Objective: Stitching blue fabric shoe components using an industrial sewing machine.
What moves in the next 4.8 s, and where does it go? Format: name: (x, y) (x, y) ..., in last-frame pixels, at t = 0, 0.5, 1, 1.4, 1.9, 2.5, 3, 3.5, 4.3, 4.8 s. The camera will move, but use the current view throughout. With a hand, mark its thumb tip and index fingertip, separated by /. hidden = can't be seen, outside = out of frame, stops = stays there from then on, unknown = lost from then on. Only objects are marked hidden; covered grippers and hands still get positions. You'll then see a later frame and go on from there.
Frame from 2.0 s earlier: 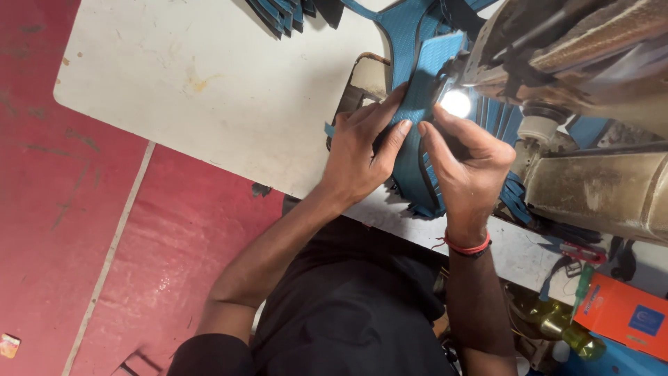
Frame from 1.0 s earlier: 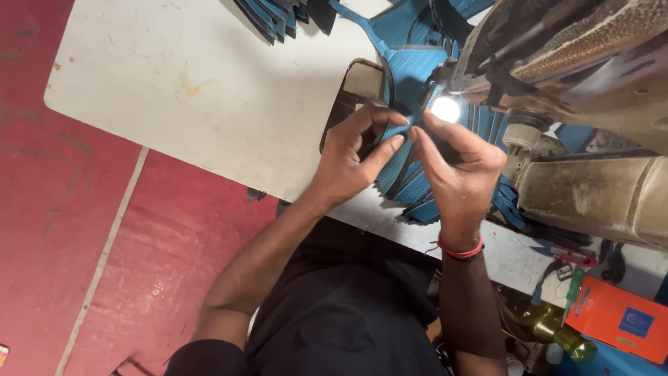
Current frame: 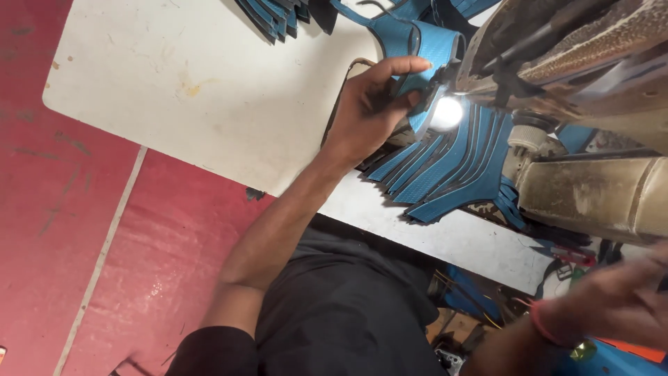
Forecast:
blue fabric shoe upper: (417, 47) (430, 36) (447, 37) (412, 9) stops
blue fabric shoe upper: (482, 183) (482, 183) (489, 181) (483, 176) (412, 170) (407, 163) (411, 153) (416, 140) (408, 144) (400, 112)
left hand: (420, 100)/(427, 68) (436, 79)/(436, 40) (432, 89)/(426, 32) (419, 162)/(420, 131) (415, 133)/(415, 104) (417, 113)/(419, 82) (422, 80)/(416, 40) unknown
right hand: (649, 265)/(649, 253) (629, 257)/outside (503, 154)/(517, 148) (497, 178)/(521, 163) (423, 161)/(439, 131) (630, 246)/outside (444, 157)/(469, 129) (420, 138)/(444, 111) (424, 130)/(436, 107) (424, 133)/(433, 109)

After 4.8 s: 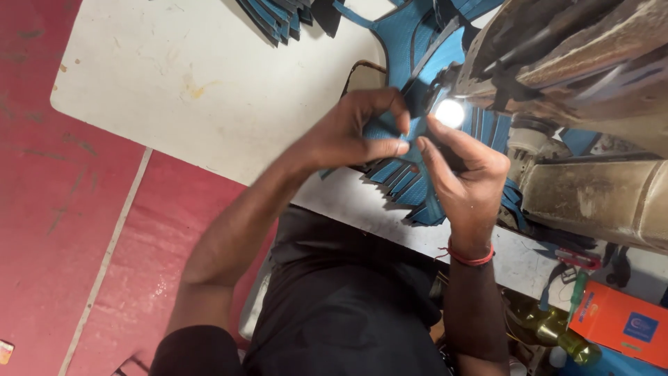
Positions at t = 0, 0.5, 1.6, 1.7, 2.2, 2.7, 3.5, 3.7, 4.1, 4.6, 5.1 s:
blue fabric shoe upper: (397, 120) (409, 89) (408, 65) (403, 74) (385, 69) (405, 88) (393, 106) (399, 101) (408, 91) (416, 81) (427, 67)
left hand: (403, 148)/(401, 130) (413, 112)/(416, 90) (414, 105)/(405, 89) (413, 116)/(403, 102) (411, 114)/(405, 85) (411, 121)/(426, 95) (411, 131)/(414, 99) (412, 142)/(412, 111) (408, 150)/(405, 112) (398, 145)/(403, 105) (415, 116)/(438, 78)
right hand: (423, 139)/(432, 116) (410, 156)/(421, 123) (448, 141)/(437, 109) (460, 141)/(445, 109) (639, 272)/(656, 277) (625, 252)/outside (423, 155)/(440, 127) (421, 146)/(434, 115) (423, 137)/(433, 116) stops

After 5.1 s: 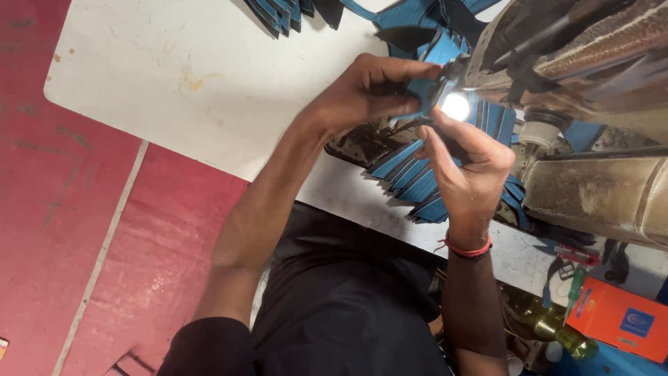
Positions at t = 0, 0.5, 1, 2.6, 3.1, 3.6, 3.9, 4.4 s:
blue fabric shoe upper: (430, 57) (411, 40) (409, 40) (416, 37) (420, 37) (440, 47) (417, 26) (394, 29)
blue fabric shoe upper: (489, 177) (489, 177) (489, 177) (489, 177) (489, 177) (489, 177) (490, 195) (384, 173)
left hand: (417, 108)/(440, 69) (420, 99)/(425, 64) (424, 92)/(429, 58) (430, 85)/(436, 52) (436, 85)/(445, 52) (437, 49)/(434, 23) (432, 46)/(450, 12) (403, 137)/(401, 87)
right hand: (426, 130)/(435, 107) (540, 180)/(566, 171) (571, 146)/(568, 122) unknown

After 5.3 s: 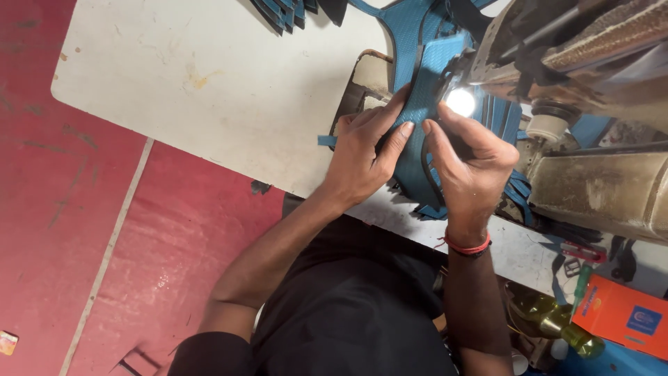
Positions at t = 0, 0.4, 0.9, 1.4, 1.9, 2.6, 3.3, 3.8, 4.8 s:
blue fabric shoe upper: (414, 151) (416, 129) (415, 94) (425, 78) (429, 56) (437, 34) (441, 25) stops
blue fabric shoe upper: hidden hidden hidden hidden hidden (499, 181) (514, 170) (428, 185) (421, 169)
left hand: (409, 126)/(410, 83) (411, 112)/(407, 72) (412, 121)/(389, 75) (404, 139)/(412, 108) (416, 115)/(425, 79) (435, 82)/(443, 45) (410, 105)/(401, 57) (433, 146)/(423, 99) (433, 114)/(436, 77)
right hand: (430, 124)/(441, 102) (429, 123)/(441, 103) (431, 122)/(440, 103) (429, 125)/(440, 102) (428, 136)/(443, 107) (643, 263)/outside (517, 154)/(558, 130) (429, 175)/(445, 152) (637, 249)/outside

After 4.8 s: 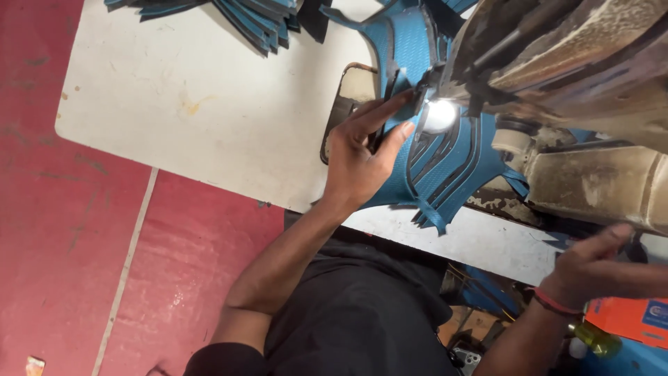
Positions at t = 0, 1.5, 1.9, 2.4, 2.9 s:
blue fabric shoe upper: (397, 183) (402, 160) (394, 159) (383, 146) (373, 124)
right hand: (633, 244)/outside (416, 136)/(440, 119) (410, 129)/(424, 99) (408, 130)/(418, 105) (405, 134)/(415, 110)

